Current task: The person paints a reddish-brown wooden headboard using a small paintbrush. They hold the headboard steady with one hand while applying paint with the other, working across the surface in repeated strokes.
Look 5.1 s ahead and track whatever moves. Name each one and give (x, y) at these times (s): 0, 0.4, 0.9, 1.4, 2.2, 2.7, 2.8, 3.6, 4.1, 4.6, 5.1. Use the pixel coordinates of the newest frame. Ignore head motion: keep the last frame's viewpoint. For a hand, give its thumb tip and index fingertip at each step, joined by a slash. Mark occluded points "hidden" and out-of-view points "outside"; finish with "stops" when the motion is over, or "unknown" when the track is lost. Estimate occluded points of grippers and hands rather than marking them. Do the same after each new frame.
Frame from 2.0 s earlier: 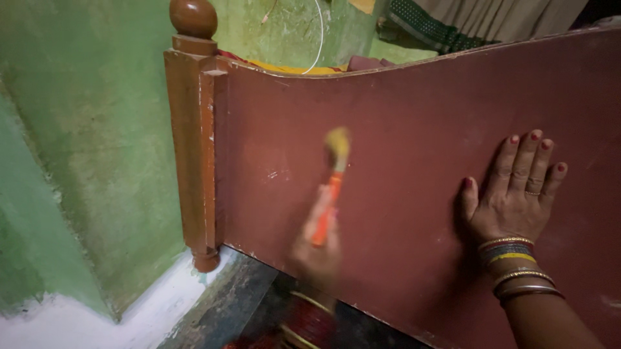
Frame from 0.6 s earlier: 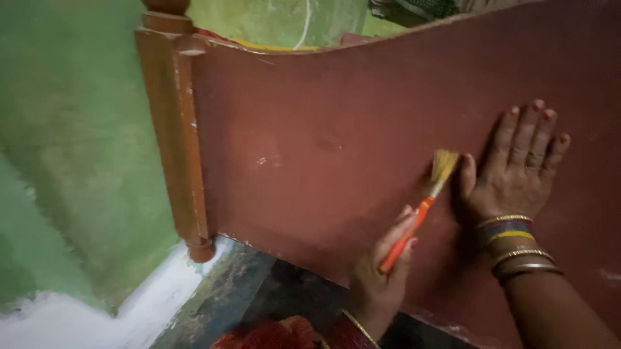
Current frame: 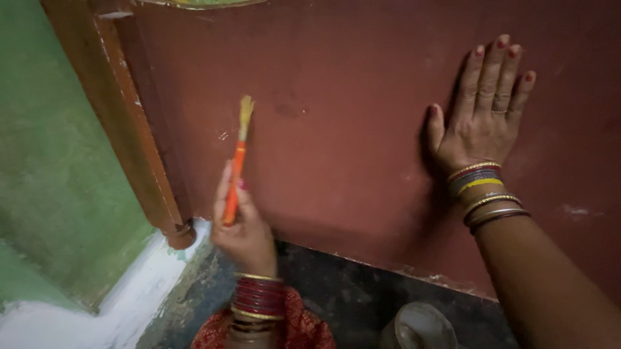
small orange-handled paintbrush: (239, 157) (408, 163) (224, 157) (369, 153) (200, 130) (395, 133) (346, 126) (339, 143) (274, 160) (303, 149) (352, 143)
left hand: (246, 187)/(232, 169) (391, 202)/(386, 172) (227, 182)/(213, 166) (359, 193)/(352, 169) (207, 151)/(188, 136) (379, 168)/(374, 140) (339, 156)/(329, 133) (327, 180)/(316, 153) (266, 190)/(259, 172) (294, 180)/(283, 158) (342, 178)/(340, 154)
right hand: (432, 104)/(485, 50) (434, 103)/(484, 49) (439, 102)/(485, 47) (437, 97)/(484, 45) (444, 98)/(487, 47) (439, 100)/(484, 45) (441, 101)/(485, 47) (445, 99)/(487, 48) (443, 98)/(486, 47) (441, 97)/(488, 45) (437, 106)/(482, 54)

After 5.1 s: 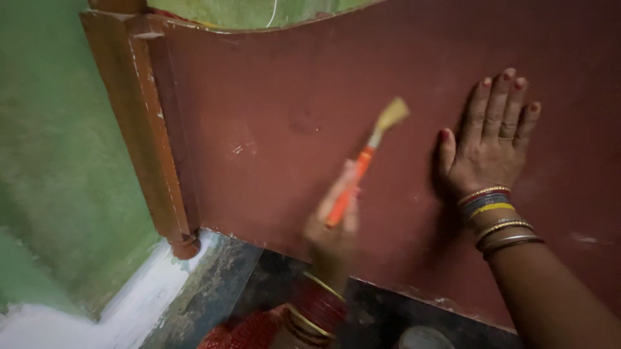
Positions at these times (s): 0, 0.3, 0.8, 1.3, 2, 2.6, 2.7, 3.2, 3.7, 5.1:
small orange-handled paintbrush: (363, 161) (289, 140) (442, 159) (360, 151) (505, 200) (383, 148) (427, 155) (463, 153) (500, 195) (334, 146)
left hand: (351, 194)/(350, 171) (290, 175)/(276, 151) (432, 196)/(429, 167) (352, 186)/(346, 163) (490, 242)/(492, 209) (385, 170)/(376, 149) (419, 185)/(414, 161) (451, 187)/(448, 157) (485, 226)/(487, 198) (319, 175)/(317, 154)
right hand: (446, 129)/(490, 82) (461, 142)/(498, 92) (504, 142)/(558, 99) (502, 147)/(556, 102) (512, 149)/(558, 114) (505, 158)/(558, 118) (504, 158)/(557, 118) (505, 158)/(561, 118) (507, 161)/(560, 120) (417, 143)/(459, 101)

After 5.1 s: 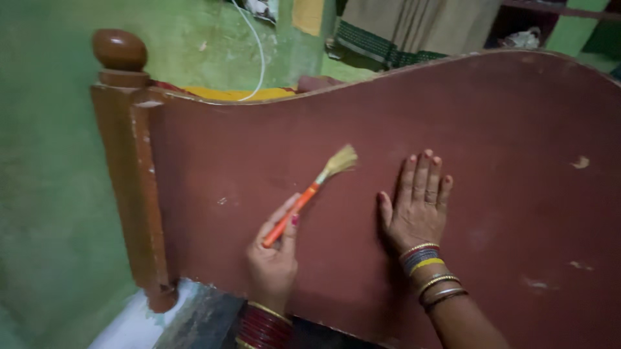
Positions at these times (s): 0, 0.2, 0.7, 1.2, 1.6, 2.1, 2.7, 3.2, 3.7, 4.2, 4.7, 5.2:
small orange-handled paintbrush: (308, 195) (257, 187) (328, 213) (239, 196) (331, 218) (240, 198) (275, 214) (283, 211) (256, 208) (256, 220) (194, 204) (277, 222)
left hand: (293, 220)/(293, 202) (245, 210)/(241, 194) (311, 239)/(311, 222) (232, 224)/(222, 206) (312, 242)/(313, 222) (236, 226)/(228, 207) (264, 239)/(260, 221) (268, 239)/(268, 222) (243, 230)/(240, 212) (245, 248)/(243, 230) (189, 228)/(182, 211) (265, 254)/(264, 233)
right hand: (382, 191)/(414, 156) (360, 188)/(387, 150) (362, 187)/(389, 148) (365, 186)/(392, 148) (366, 190)/(391, 149) (367, 188)/(395, 149) (365, 188)/(391, 148) (366, 189)/(394, 154) (344, 209)/(357, 172) (292, 206)/(298, 167) stops

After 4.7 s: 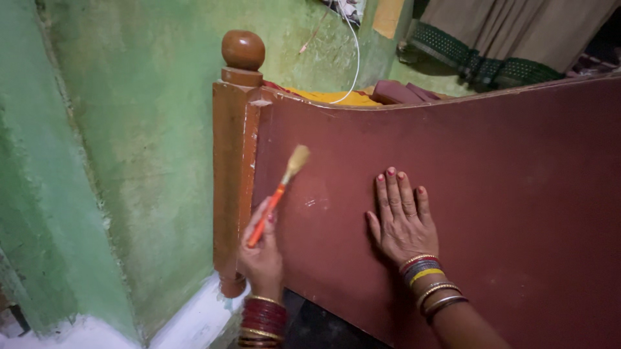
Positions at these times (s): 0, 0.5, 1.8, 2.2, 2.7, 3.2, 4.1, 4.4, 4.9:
small orange-handled paintbrush: (277, 196) (356, 225) (323, 201) (432, 242) (342, 202) (435, 239) (465, 253) (384, 214) (505, 270)
left hand: (271, 218)/(265, 201) (341, 256)/(341, 234) (318, 228)/(310, 210) (418, 270)/(419, 247) (338, 233)/(330, 210) (416, 267)/(415, 239) (448, 282)/(449, 257) (375, 246)/(371, 222) (486, 297)/(489, 269)
right hand: (370, 213)/(382, 175) (371, 214)/(383, 175) (444, 213)/(474, 170) (444, 216)/(471, 173) (469, 226)/(502, 185) (472, 230)/(507, 188) (493, 229)/(536, 191) (504, 233)/(551, 197) (512, 243)/(555, 205)

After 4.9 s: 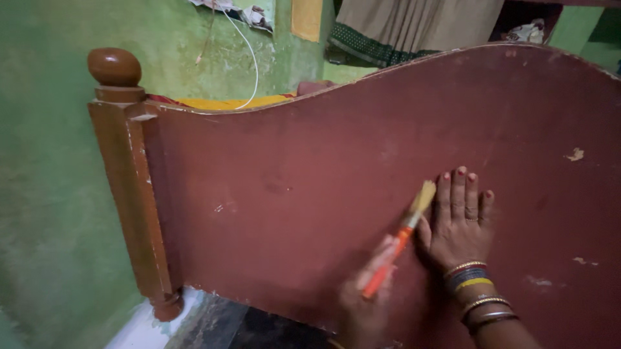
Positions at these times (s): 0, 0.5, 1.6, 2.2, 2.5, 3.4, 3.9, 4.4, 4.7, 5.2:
small orange-handled paintbrush: (402, 239) (283, 190) (375, 188) (302, 167) (403, 192) (426, 195) (389, 184) (480, 204) (426, 193) (437, 212)
left hand: (390, 268)/(388, 242) (285, 222)/(275, 196) (366, 220)/(374, 197) (308, 199)/(302, 172) (397, 230)/(406, 204) (409, 242)/(425, 209) (386, 216)/(390, 192) (462, 237)/(485, 211) (418, 232)/(427, 206) (426, 249)/(440, 228)
right hand: (419, 214)/(447, 174) (444, 184)/(498, 157) (401, 181)/(441, 142) (450, 170)/(503, 140) (442, 175)/(490, 138) (438, 189)/(461, 152) (464, 190)/(512, 153) (493, 193)/(520, 153) (469, 190)/(521, 157) (471, 193)/(521, 158)

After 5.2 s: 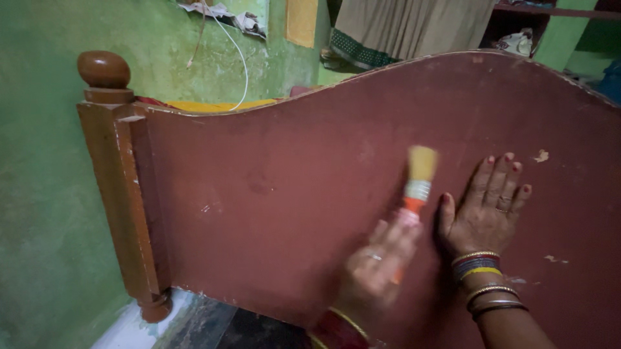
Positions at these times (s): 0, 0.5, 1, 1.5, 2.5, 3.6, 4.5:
small orange-handled paintbrush: (410, 210) (351, 202) (459, 254) (322, 226) (265, 211) (304, 217) (305, 213)
left hand: (401, 246)/(413, 226) (350, 232)/(352, 210) (428, 288)/(445, 263) (318, 258)/(322, 235) (273, 243)/(267, 221) (307, 249)/(305, 224) (315, 253)/(314, 229)
right hand: (449, 194)/(494, 160) (469, 218)/(513, 186) (472, 211)/(514, 183) (445, 211)/(493, 185) (434, 213)/(480, 187) (429, 208)/(480, 184) (392, 208)/(436, 177)

